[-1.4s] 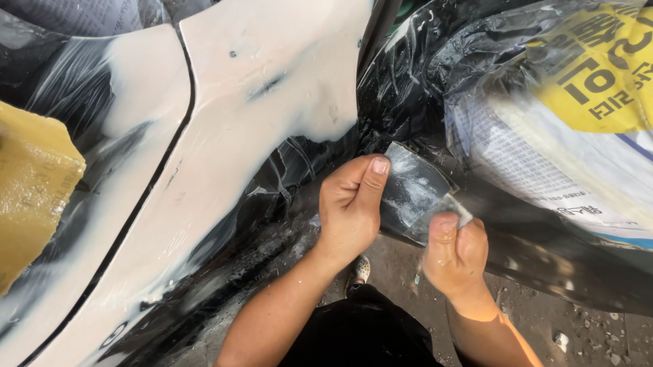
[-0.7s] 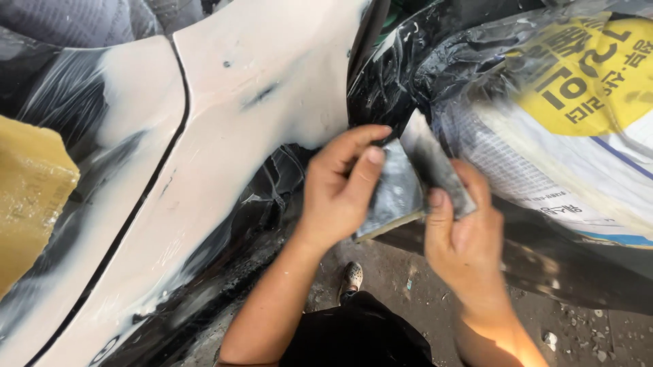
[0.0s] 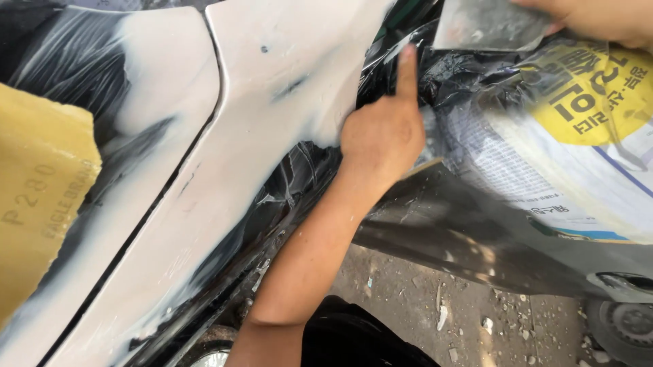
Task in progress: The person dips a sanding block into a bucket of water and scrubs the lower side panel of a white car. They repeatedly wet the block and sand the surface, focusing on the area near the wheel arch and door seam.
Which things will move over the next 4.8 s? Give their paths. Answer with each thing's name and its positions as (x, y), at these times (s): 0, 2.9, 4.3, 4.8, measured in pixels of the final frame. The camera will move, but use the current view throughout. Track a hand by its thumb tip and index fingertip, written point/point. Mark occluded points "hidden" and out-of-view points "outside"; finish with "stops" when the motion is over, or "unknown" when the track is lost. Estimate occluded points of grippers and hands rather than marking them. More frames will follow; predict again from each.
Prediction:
dark grey sandpaper sheet: (428, 143) (394, 227) (384, 181) (365, 194)
left hand: (405, 117)/(402, 50) (401, 193)/(392, 165) (375, 154)/(323, 98) (356, 166)/(325, 136)
right hand: (520, 5)/(532, 25) outside unknown

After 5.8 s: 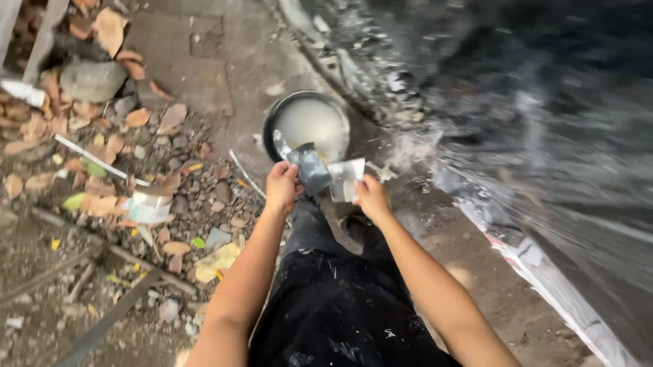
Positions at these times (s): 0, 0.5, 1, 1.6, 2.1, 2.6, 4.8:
dark grey sandpaper sheet: (309, 168) hidden hidden hidden hidden hidden outside
light grey stiff sanding piece: (347, 179) (317, 131) (448, 180) outside outside hidden hidden
left hand: (299, 165)/(299, 167) (309, 141)/(310, 150) (372, 145)/(368, 145) outside unknown
right hand: (357, 181)/(357, 183) (318, 135)/(329, 126) (370, 143)/(374, 134) unknown

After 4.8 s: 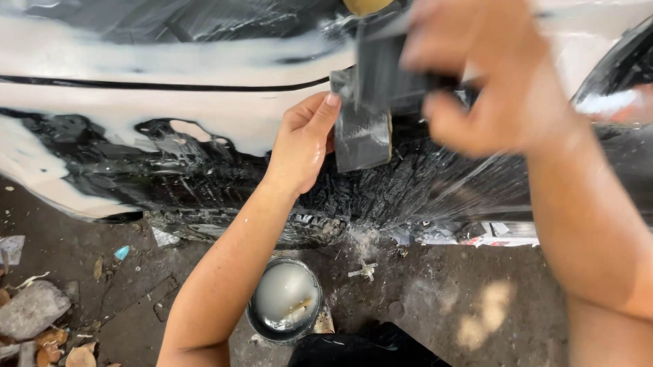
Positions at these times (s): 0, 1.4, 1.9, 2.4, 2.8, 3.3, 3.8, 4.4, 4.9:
black treaded rubber sanding block: (396, 66) (566, 176) (564, 217) (575, 246) (581, 260) (564, 265) (570, 252) (331, 285) (257, 365)
left hand: (332, 97)/(354, 100) (569, 167)/(574, 151) unknown
right hand: (428, 128)/(408, 95) (549, 199)/(602, 148) (532, 236)/(568, 191) (542, 261)/(570, 222) (547, 274)/(576, 237) (533, 279)/(559, 242) (537, 264)/(569, 237) (349, 306)/(331, 268) (299, 310)/(291, 285)

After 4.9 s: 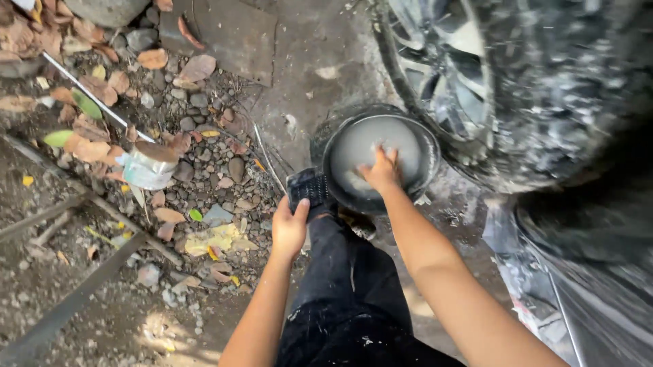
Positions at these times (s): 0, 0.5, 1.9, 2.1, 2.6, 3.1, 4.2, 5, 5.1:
black treaded rubber sanding block: (309, 191) (332, 187) outside outside outside outside outside hidden hidden
left hand: (306, 201)/(305, 192) (329, 194)/(326, 183) outside outside outside outside outside unknown
right hand: (362, 162)/(384, 135) (366, 139)/(388, 129) outside outside outside outside unknown

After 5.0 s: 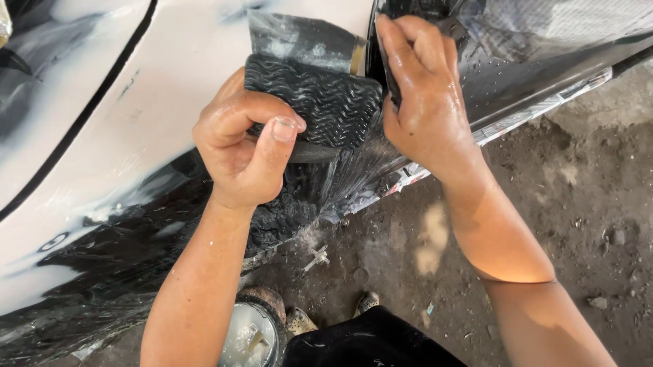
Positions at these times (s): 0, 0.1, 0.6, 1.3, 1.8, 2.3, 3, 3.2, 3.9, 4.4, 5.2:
dark grey sandpaper sheet: (306, 43) (305, 39) (314, 46) (314, 44) (315, 45) (315, 47) (310, 45) (314, 43) (312, 41) (358, 50) (443, 108)
light grey stiff sanding piece: (389, 69) (395, 55) (395, 53) (390, 70) (387, 62) (391, 69) (387, 51) (389, 49) (398, 41) (459, 127) (447, 13)
black treaded rubber sanding block: (313, 101) (312, 98) (319, 102) (320, 101) (320, 101) (320, 103) (314, 102) (317, 102) (317, 99) (359, 90) (411, 144)
left hand: (289, 114)/(290, 125) (291, 116)/(292, 126) (300, 117)/(297, 126) (304, 111)/(299, 120) (306, 110)/(301, 120) (310, 113)/(304, 121) (308, 113)/(303, 119) (309, 112)/(304, 116) (311, 115)/(306, 120) (337, 108)/(323, 50) (452, 68)/outside
right hand: (402, 85)/(387, 20) (403, 81)/(389, 12) (405, 82)/(386, 8) (401, 80)/(384, 8) (403, 76)/(384, 5) (407, 76)/(386, 8) (402, 84)/outside (403, 97)/(377, 9) (408, 71)/outside (482, 126)/(475, 114) (441, 44)/(459, 3)

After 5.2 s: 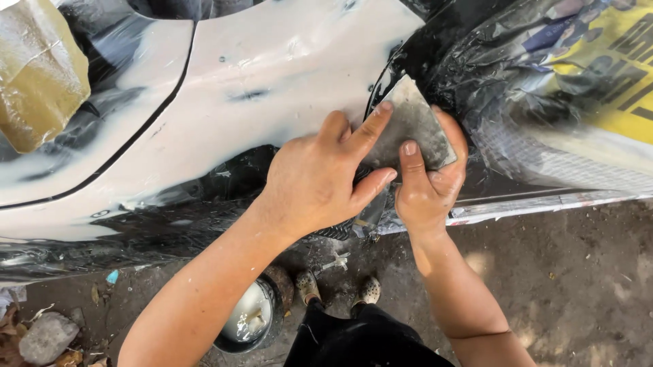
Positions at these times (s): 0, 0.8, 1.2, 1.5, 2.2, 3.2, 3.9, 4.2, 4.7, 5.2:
light grey stiff sanding piece: (410, 127) (412, 123) (414, 110) (415, 119) (421, 113) (422, 109) (420, 117) (418, 115) (420, 120) (415, 121)
left hand: (392, 178)/(384, 107) (391, 165)/(387, 99) (392, 158)/(386, 95) (393, 160)/(389, 99) (393, 161)/(391, 96) (394, 159)/(388, 94) (394, 160)/(387, 99) (393, 158)/(389, 96) (392, 167)/(387, 102) (388, 168)/(381, 107)
right hand: (409, 145)/(434, 115) (416, 143)/(442, 120) (418, 140)/(444, 118) (418, 141)/(445, 120) (424, 140)/(448, 116) (422, 134)/(449, 108) (421, 138)/(449, 111) (420, 135)/(450, 109) (418, 143)/(449, 117) (417, 145)/(441, 122)

